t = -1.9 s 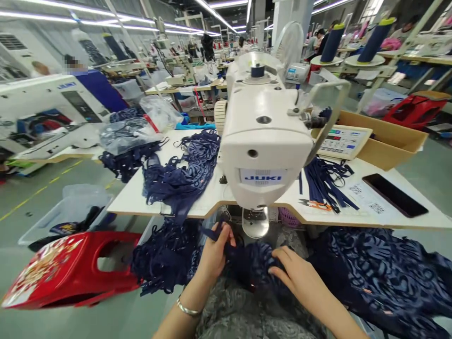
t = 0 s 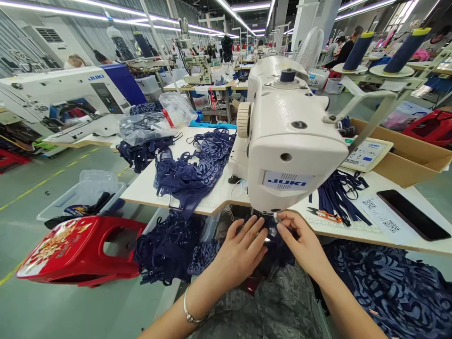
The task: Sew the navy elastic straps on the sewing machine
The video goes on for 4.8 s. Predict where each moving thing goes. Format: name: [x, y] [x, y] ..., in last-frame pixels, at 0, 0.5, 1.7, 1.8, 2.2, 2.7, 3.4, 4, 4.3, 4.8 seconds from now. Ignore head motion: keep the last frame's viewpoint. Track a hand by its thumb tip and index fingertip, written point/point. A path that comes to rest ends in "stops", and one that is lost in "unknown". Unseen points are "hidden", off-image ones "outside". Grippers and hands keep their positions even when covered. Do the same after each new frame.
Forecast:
navy patterned bra: [274, 254] [274, 249] [273, 245] [273, 245] [270, 243] [273, 244] [271, 259] [273, 265] [278, 261] [277, 259]
left hand: [263, 247]/[268, 234] [264, 242]/[269, 227] [265, 242]/[268, 225] [265, 242]/[267, 225] [265, 240]/[266, 225] [265, 239]/[267, 223] [221, 227]/[226, 228] [257, 245]/[270, 231] [256, 245]/[268, 230] [255, 240]/[265, 225]
right hand: [280, 225]/[278, 216] [275, 218]/[269, 218] [275, 215]/[273, 225] [275, 216]/[273, 225] [274, 215]/[272, 224] [279, 226]/[279, 232] [290, 233]/[287, 237] [272, 218]/[276, 222] [278, 214]/[279, 217] [276, 211]/[280, 217]

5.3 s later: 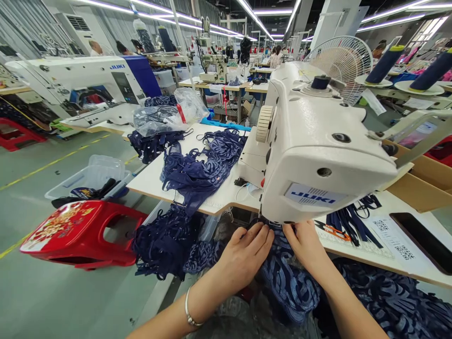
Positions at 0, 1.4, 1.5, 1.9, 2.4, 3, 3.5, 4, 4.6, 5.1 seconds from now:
navy patterned bra: [284, 271] [272, 272] [271, 260] [270, 259] [271, 266] [260, 250] [255, 249] [245, 248] [236, 253] [235, 252]
navy elastic strap: hidden [341, 210] [330, 226] [301, 225] [295, 227] [292, 228] [290, 228] [287, 228] [280, 227] [279, 229]
left hand: [264, 250]/[273, 235] [264, 264]/[272, 256] [265, 282]/[281, 251] [272, 256]/[279, 249] [269, 265]/[280, 254] [270, 261]/[282, 249] [267, 262]/[280, 249] [273, 262]/[282, 249] [280, 254]/[282, 235] [281, 251]/[282, 233]
right hand: [284, 221]/[285, 229] [349, 213]/[340, 219] [334, 221]/[326, 221] [296, 222]/[289, 221] [285, 227]/[282, 221] [283, 226]/[285, 226] [283, 226]/[286, 228] [284, 225]/[286, 228] [282, 214]/[275, 206] [280, 210]/[278, 203]

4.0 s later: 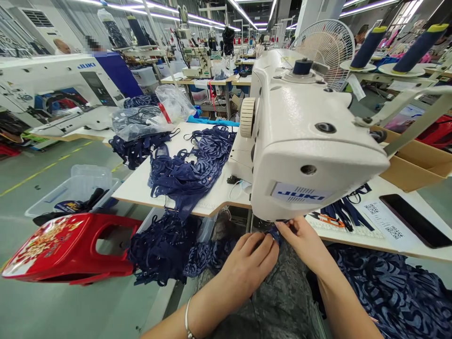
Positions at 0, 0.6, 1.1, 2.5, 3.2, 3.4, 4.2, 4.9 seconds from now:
navy patterned bra: [240, 250] [232, 255] [231, 254] [229, 257] [231, 256] [231, 256] [226, 258] [225, 263]
navy elastic strap: [282, 223] [274, 224] [274, 225] [273, 224] [273, 222] [274, 224] [270, 222] [318, 255]
left hand: [269, 260]/[277, 246] [276, 251]/[277, 232] [277, 247]/[276, 229] [275, 250]/[275, 233] [277, 246]/[277, 229] [277, 246]/[277, 229] [279, 246]/[274, 228] [262, 246]/[272, 237]
right hand: [278, 221]/[280, 224] [275, 210]/[268, 203] [274, 206]/[272, 198] [274, 209]/[268, 199] unknown

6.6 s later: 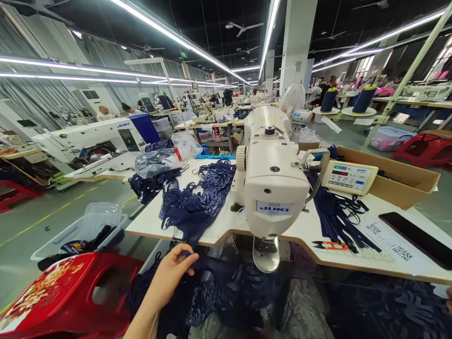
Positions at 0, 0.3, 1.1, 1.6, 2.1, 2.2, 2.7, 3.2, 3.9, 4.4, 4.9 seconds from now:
navy patterned bra: [237, 287] [237, 284] [276, 314] [277, 305] [282, 307] [281, 305] [281, 301] [281, 299] [278, 300] [283, 303] [281, 305]
navy elastic strap: hidden hidden [290, 278] [293, 290] [288, 284] [288, 284] [293, 286] [287, 269] [302, 277] [285, 262] [285, 264]
left hand: [199, 254]/[194, 255] [204, 243]/[203, 241] [278, 276]/[281, 277] [277, 279]/[283, 288] [282, 296]/[288, 297] [281, 292]/[287, 295] [280, 283]/[276, 281] [280, 276]/[275, 271] [277, 283]/[279, 277] [285, 282]/[283, 283] [283, 279]/[281, 282]

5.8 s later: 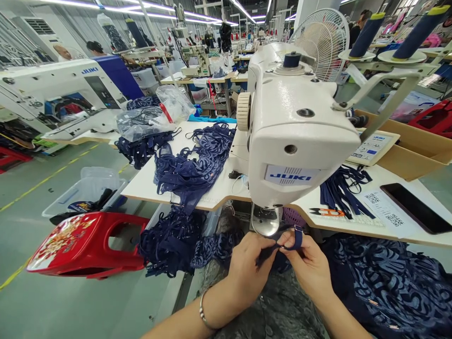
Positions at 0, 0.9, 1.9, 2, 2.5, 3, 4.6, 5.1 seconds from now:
navy patterned bra: [274, 261] [269, 256] [275, 241] [275, 240] [270, 233] [271, 231] [238, 240] [238, 241]
navy elastic strap: [297, 237] [278, 225] [275, 216] [275, 215] [274, 215] [275, 216] [272, 213] hidden
left hand: [273, 248]/[276, 247] [271, 238]/[268, 243] [270, 237]/[274, 226] [272, 235]/[273, 222] [273, 232]/[271, 216] [272, 231]/[272, 215] [275, 234]/[271, 217] unknown
right hand: [282, 246]/[284, 248] [273, 231]/[271, 231] [277, 205]/[276, 207] [276, 203]/[273, 202] [272, 198]/[265, 191] [272, 198]/[266, 190] [273, 200]/[271, 199] [292, 219]/[282, 224]

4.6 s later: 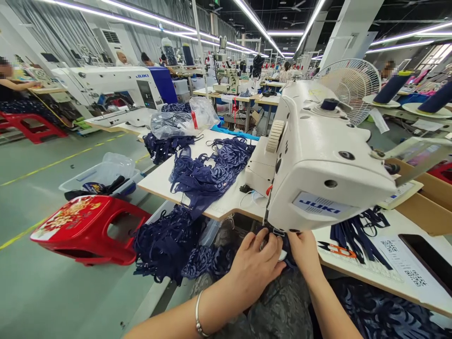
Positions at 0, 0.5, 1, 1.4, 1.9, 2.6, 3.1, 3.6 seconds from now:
navy patterned bra: [244, 256] [242, 257] [240, 258] [284, 289] [277, 293] [278, 289] [282, 274] [281, 269]
right hand: [286, 222]/[282, 221] [303, 247]/[290, 251] [288, 276]/[276, 278] [298, 260]/[291, 274] [287, 258]/[285, 273] [282, 276]/[273, 275] [285, 246]/[275, 236] [289, 231]/[289, 230]

